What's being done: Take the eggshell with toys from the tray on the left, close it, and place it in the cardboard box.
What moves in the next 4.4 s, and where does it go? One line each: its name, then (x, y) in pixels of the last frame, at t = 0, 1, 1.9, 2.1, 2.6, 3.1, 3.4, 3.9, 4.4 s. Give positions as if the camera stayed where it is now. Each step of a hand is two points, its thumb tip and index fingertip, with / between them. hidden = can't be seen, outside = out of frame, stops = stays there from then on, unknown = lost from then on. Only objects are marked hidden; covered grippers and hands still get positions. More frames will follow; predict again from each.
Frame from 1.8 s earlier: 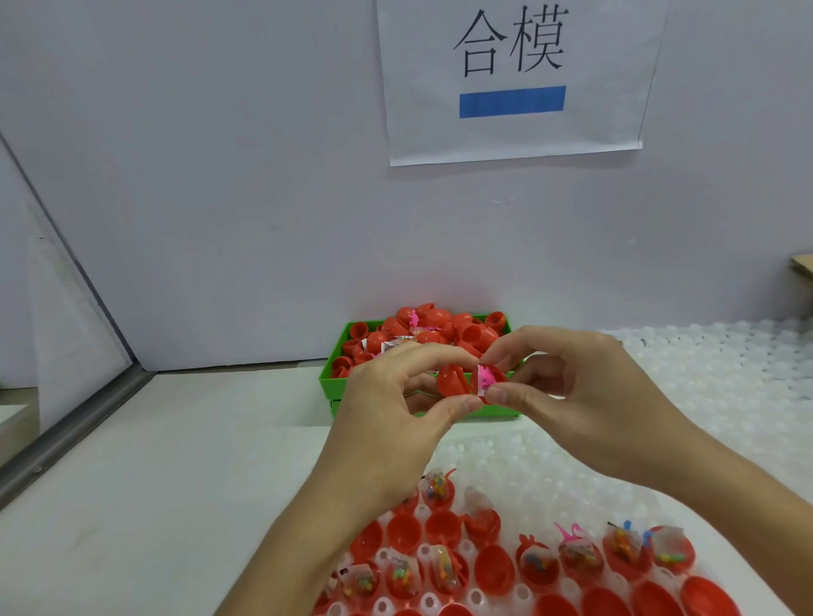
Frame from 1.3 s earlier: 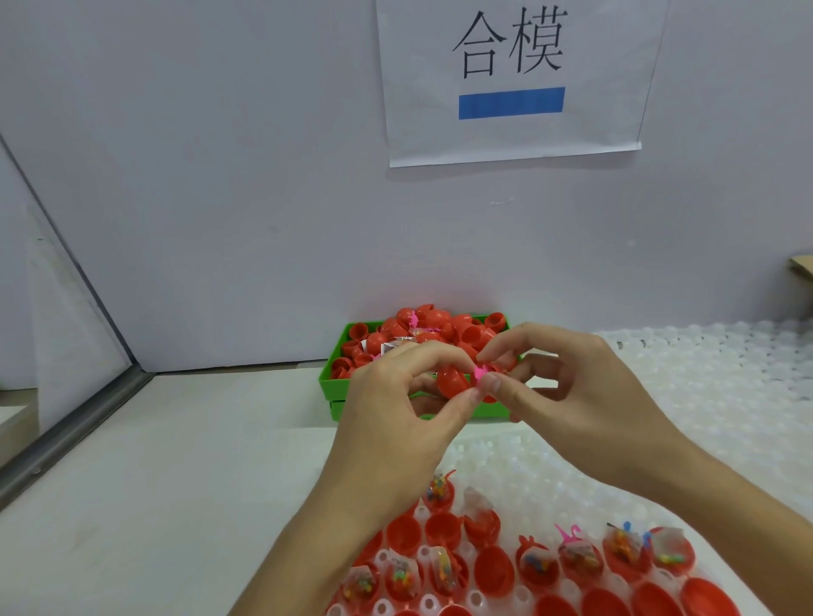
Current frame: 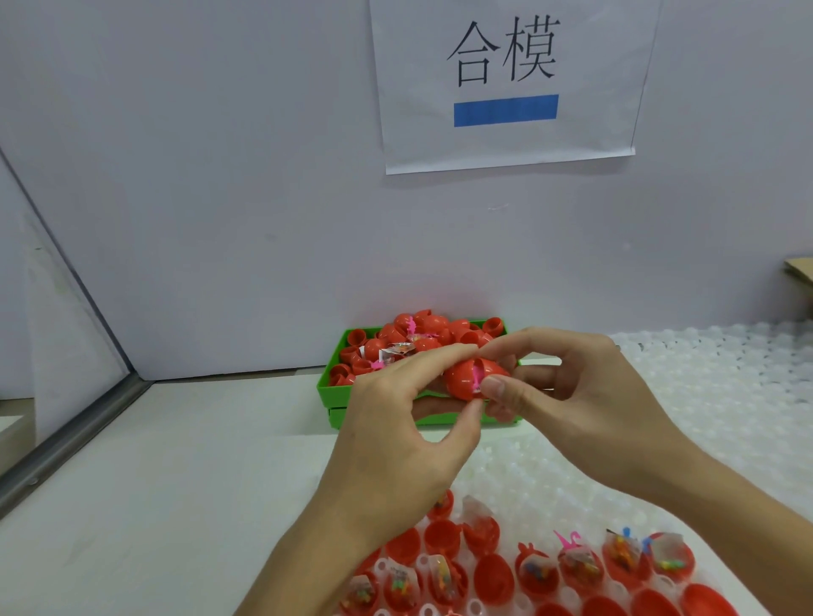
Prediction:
left hand: (480, 397)/(489, 341) (482, 393)/(490, 334) (474, 402)/(479, 350) (485, 405)/(485, 347) (475, 402)/(479, 353) (478, 407)/(471, 357) (472, 408)/(476, 366) (472, 399)/(468, 362) (478, 394)/(471, 349)
right hand: (487, 386)/(472, 363) (493, 375)/(483, 346) (494, 388)/(480, 362) (497, 390)/(483, 366) (495, 391)/(478, 362) (493, 396)/(475, 366) (489, 401)/(467, 367) (449, 408)/(447, 371) (472, 413)/(453, 363)

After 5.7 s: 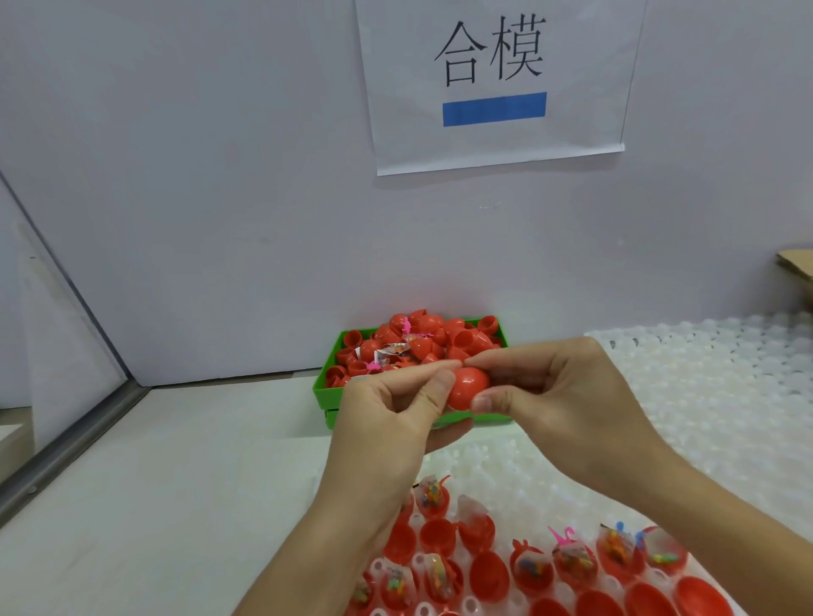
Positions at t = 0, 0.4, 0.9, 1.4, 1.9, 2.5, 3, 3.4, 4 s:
red plastic eggshell with pink toy: (466, 387) (464, 379) (459, 376) (452, 360) (469, 362) (487, 344) (483, 339) (479, 346) (479, 360)
left hand: (454, 372)/(471, 358) (449, 366)/(467, 362) (441, 355)/(470, 372) (453, 355)/(455, 352) (500, 375)/(466, 349) (512, 377)/(484, 334) (494, 361)/(489, 320) (505, 366)/(491, 330) (515, 374)/(502, 337)
right hand: (468, 401)/(455, 375) (462, 400)/(451, 350) (470, 386)/(464, 352) (472, 364)/(455, 345) (491, 359)/(463, 350) (506, 339)/(460, 317) (509, 340)/(471, 320) (507, 333)/(474, 335) (500, 342)/(495, 359)

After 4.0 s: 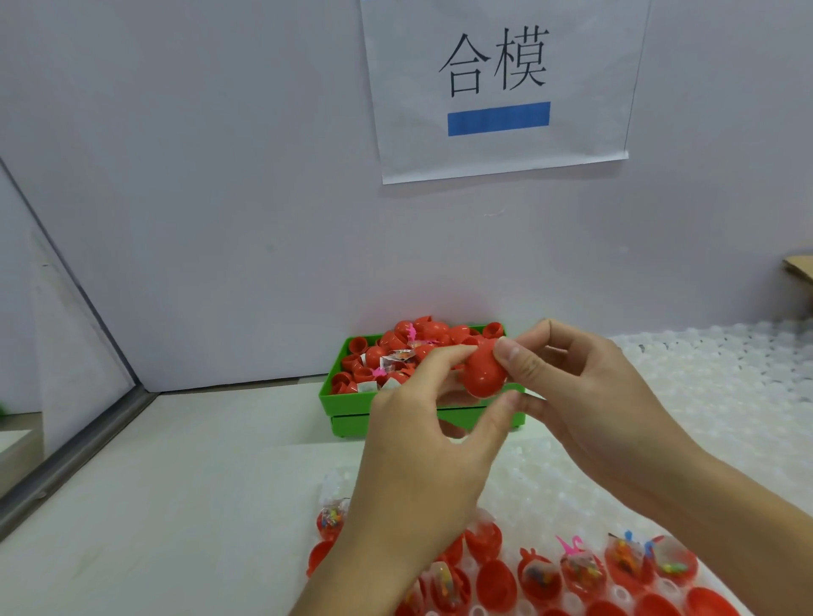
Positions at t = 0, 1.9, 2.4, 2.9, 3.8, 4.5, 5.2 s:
red eggshell with clear packet: (483, 537) (483, 537) (483, 537) (483, 537) (488, 526) (487, 577) (494, 586)

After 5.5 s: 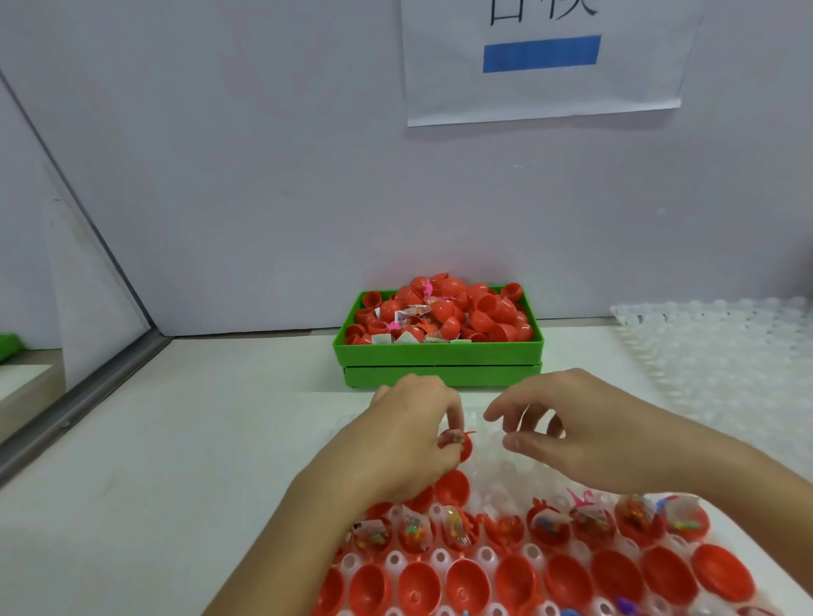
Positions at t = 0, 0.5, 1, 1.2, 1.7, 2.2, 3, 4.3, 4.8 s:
red plastic eggshell with candy packet: (455, 466) (465, 425) (469, 378) (464, 381) (469, 385) (477, 391) stops
left hand: (465, 432)/(464, 430) (483, 402)/(490, 370) (507, 386)/(501, 344) (488, 386)/(500, 352) (489, 392)/(493, 379) (499, 397)/(496, 371) (507, 401)/(504, 382) (509, 397)/(518, 362) (507, 392)/(504, 382)
right hand: (497, 431)/(480, 420) (481, 408)/(466, 408) (495, 377)/(482, 391) (490, 372)/(474, 391) (496, 359)/(481, 392) (503, 361)/(492, 385) (506, 366)/(499, 388) (506, 363)/(502, 385) (498, 381)/(500, 383)

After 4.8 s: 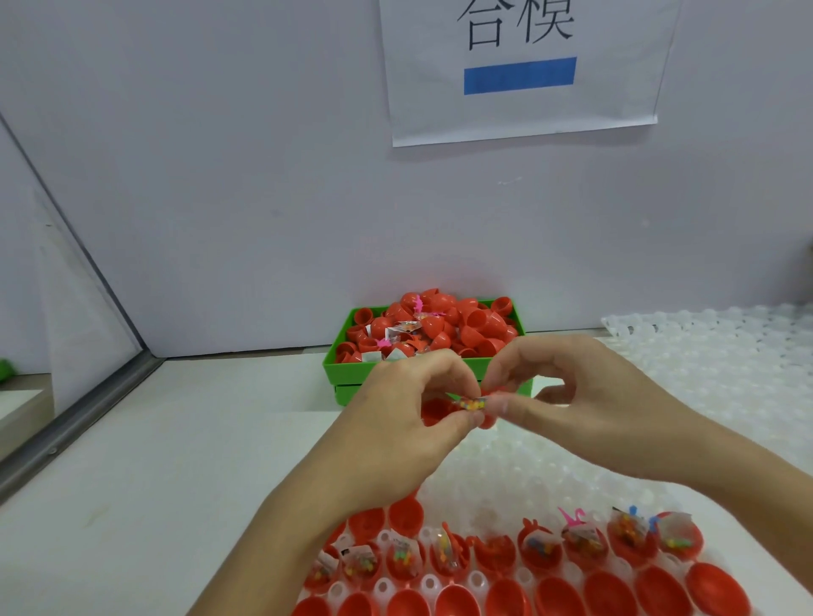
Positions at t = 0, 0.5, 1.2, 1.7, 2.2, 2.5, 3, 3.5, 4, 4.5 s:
red plastic eggshell with candy packet: (462, 409) (472, 404) (470, 391) (473, 397) (471, 365) (477, 358) stops
left hand: (493, 409)/(489, 400) (488, 389)/(486, 384) (484, 382)/(478, 354) (500, 395)/(493, 369) (508, 374)/(473, 331) (499, 399)/(457, 327) (484, 390)/(486, 337) (485, 362)/(503, 344) (482, 351)/(485, 370) (484, 362)/(485, 383)
right hand: (482, 399)/(485, 401) (486, 388)/(491, 393) (482, 375)/(491, 395) (482, 390)/(485, 391) (482, 382)/(462, 363) (502, 374)/(481, 353) (507, 389)/(482, 343) (486, 391)/(475, 352) (482, 386)/(473, 346) (485, 383)/(474, 338)

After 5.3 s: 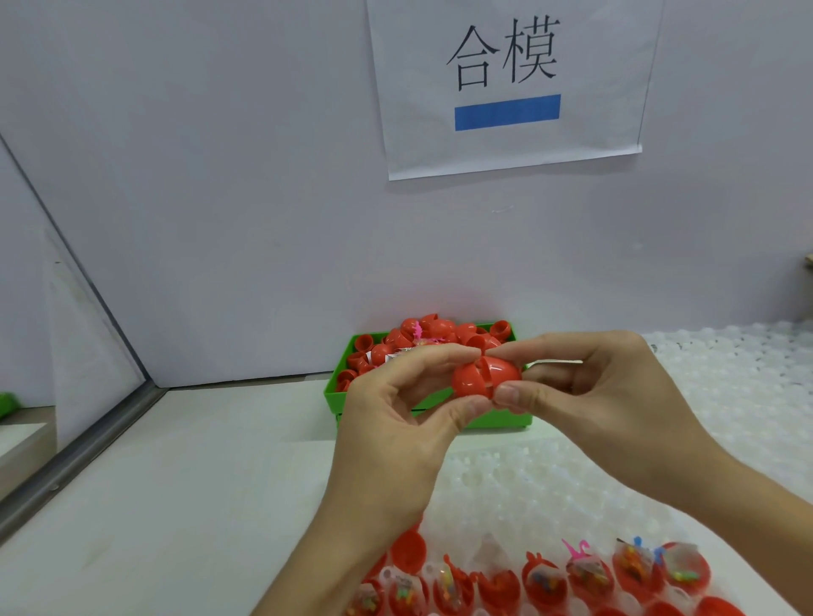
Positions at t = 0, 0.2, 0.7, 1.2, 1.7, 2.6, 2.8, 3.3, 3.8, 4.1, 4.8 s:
left hand: (486, 406)/(482, 356) (486, 406)/(480, 353) (490, 408)/(485, 357) (489, 411)/(482, 358) (491, 403)/(484, 357) (486, 380)/(493, 373) (486, 380)/(496, 367) (489, 384)/(485, 388) (505, 395)/(509, 382) (491, 404)/(492, 358) (482, 393)/(500, 365)
right hand: (495, 397)/(482, 362) (500, 399)/(482, 360) (498, 405)/(483, 365) (508, 414)/(486, 372) (520, 417)/(497, 369) (507, 403)/(481, 357) (507, 409)/(485, 365) (513, 411)/(483, 376) (504, 409)/(480, 369) (500, 415)/(483, 362) (501, 416)/(483, 368)

